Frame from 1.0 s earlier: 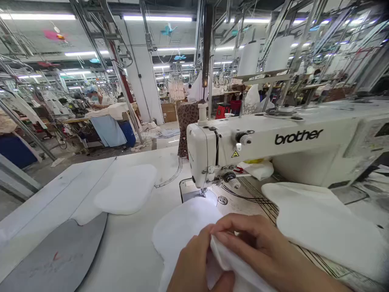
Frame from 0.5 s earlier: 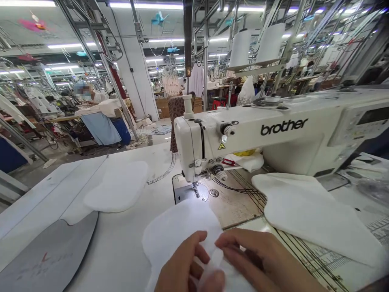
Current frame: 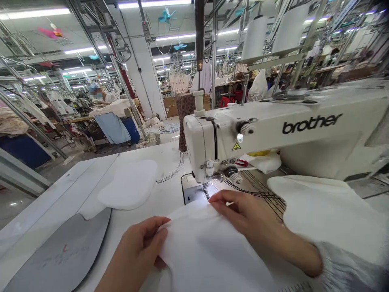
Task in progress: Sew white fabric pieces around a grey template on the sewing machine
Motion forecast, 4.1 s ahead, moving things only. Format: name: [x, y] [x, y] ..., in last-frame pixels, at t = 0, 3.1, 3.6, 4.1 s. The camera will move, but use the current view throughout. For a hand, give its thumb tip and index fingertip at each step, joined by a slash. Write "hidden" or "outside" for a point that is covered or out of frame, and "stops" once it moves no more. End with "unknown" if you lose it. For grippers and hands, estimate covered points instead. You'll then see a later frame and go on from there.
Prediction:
layered white fabric pieces: [210, 251] [180, 258] [185, 253] [186, 267]
left hand: [173, 234]/[173, 233] [149, 222]/[154, 234] [147, 225]/[154, 223] [173, 259]/[182, 247]

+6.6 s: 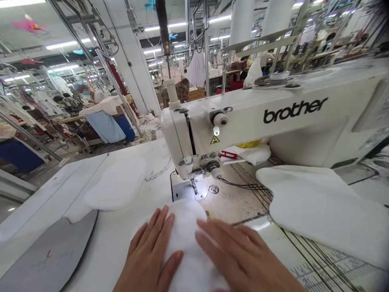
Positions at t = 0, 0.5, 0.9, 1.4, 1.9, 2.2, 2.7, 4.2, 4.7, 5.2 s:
layered white fabric pieces: [187, 250] [167, 283] [164, 281] [161, 278] [162, 275] [160, 267] [162, 257] [172, 238] [169, 241] [170, 248]
left hand: [172, 246]/[174, 215] [136, 254]/[151, 223] [130, 261]/[146, 232] [104, 273]/[116, 247] [123, 246]/[121, 261] [123, 244]/[125, 257] [122, 244]/[123, 249] unknown
right hand: outside/[196, 245] outside/[176, 239] outside/[154, 272] outside/[153, 267] outside/[151, 273] outside/[154, 262] [173, 287]/[160, 252] [188, 214]/[181, 195] [189, 216]/[182, 199] [197, 241]/[187, 221]

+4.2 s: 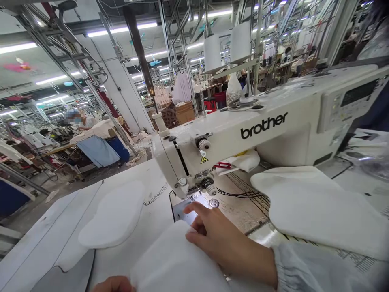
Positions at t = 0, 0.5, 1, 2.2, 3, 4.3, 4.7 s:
layered white fabric pieces: [179, 268] [177, 272] [178, 281] [204, 284] outside [196, 284] [198, 280]
grey template: [64, 277] [64, 277] [64, 277] [64, 277] outside outside [185, 291]
right hand: [192, 236]/[182, 216] [194, 238]/[184, 220] [205, 266]/[192, 245] [224, 256]/[208, 231] outside [193, 242]/[199, 239] [195, 239]/[200, 231]

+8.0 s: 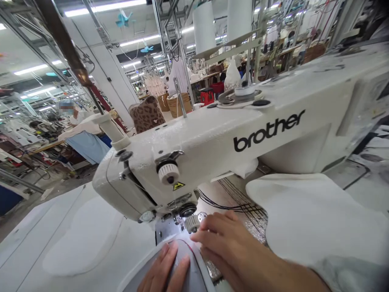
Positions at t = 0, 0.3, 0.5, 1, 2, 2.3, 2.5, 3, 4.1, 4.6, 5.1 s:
layered white fabric pieces: [170, 280] [163, 282] [161, 278] [155, 258] [151, 256] [147, 252] [146, 253] [140, 256] [141, 278] [147, 278] [150, 272]
grey template: [170, 281] [163, 283] [160, 278] [155, 257] [151, 253] [148, 249] [147, 250] [140, 253] [141, 278] [145, 279] [149, 271]
right hand: [206, 246]/[194, 250] [215, 245]/[202, 254] [210, 266]/[206, 277] [206, 262]/[193, 263] [197, 251]/[194, 256] [197, 246]/[186, 244] [200, 244]/[192, 251] [197, 243]/[188, 249] [197, 251]/[199, 262] [204, 267]/[198, 275] [206, 261]/[201, 270]

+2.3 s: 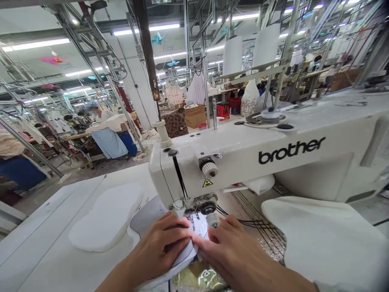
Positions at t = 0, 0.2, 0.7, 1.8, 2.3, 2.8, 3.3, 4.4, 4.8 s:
layered white fabric pieces: [161, 242] [160, 243] [154, 244] [156, 263] [160, 265] [163, 260] [160, 251] [152, 249] [149, 250]
grey template: [162, 239] [161, 240] [154, 241] [156, 263] [158, 265] [161, 259] [160, 249] [150, 247] [148, 248]
left hand: [184, 235]/[194, 236] [185, 239]/[193, 239] [185, 238]/[194, 238] [182, 245]/[191, 233] [182, 248]/[190, 229] [186, 249]/[192, 230] [186, 247]/[193, 236] [182, 236]/[193, 232] [181, 239]/[193, 235]
right hand: [207, 247]/[196, 243] [210, 247]/[201, 252] [208, 245]/[198, 248] [207, 251]/[209, 262] [214, 267]/[207, 273] [216, 262]/[210, 271] [214, 258]/[206, 264] [209, 247]/[195, 240] [209, 247]/[198, 249]

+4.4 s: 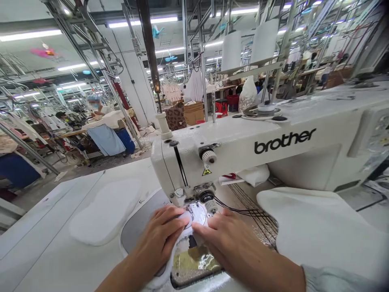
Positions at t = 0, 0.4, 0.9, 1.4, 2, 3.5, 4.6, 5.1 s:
layered white fabric pieces: [153, 237] [151, 238] [151, 244] [157, 242] [167, 253] [185, 255] [177, 249] [175, 242]
grey template: [152, 235] [150, 236] [149, 244] [156, 242] [167, 253] [183, 255] [177, 249] [174, 241]
left hand: [182, 225]/[192, 222] [181, 228]/[192, 225] [180, 230]/[192, 219] [176, 231]/[192, 219] [177, 234]/[189, 217] [187, 240]/[189, 220] [185, 222]/[186, 209] [186, 218]/[189, 216]
right hand: [207, 234]/[194, 229] [207, 234]/[197, 237] [207, 235]/[200, 239] [210, 234]/[192, 227] [210, 233]/[201, 236] [208, 240]/[208, 248] [206, 226]/[206, 233] [201, 234]/[205, 230]

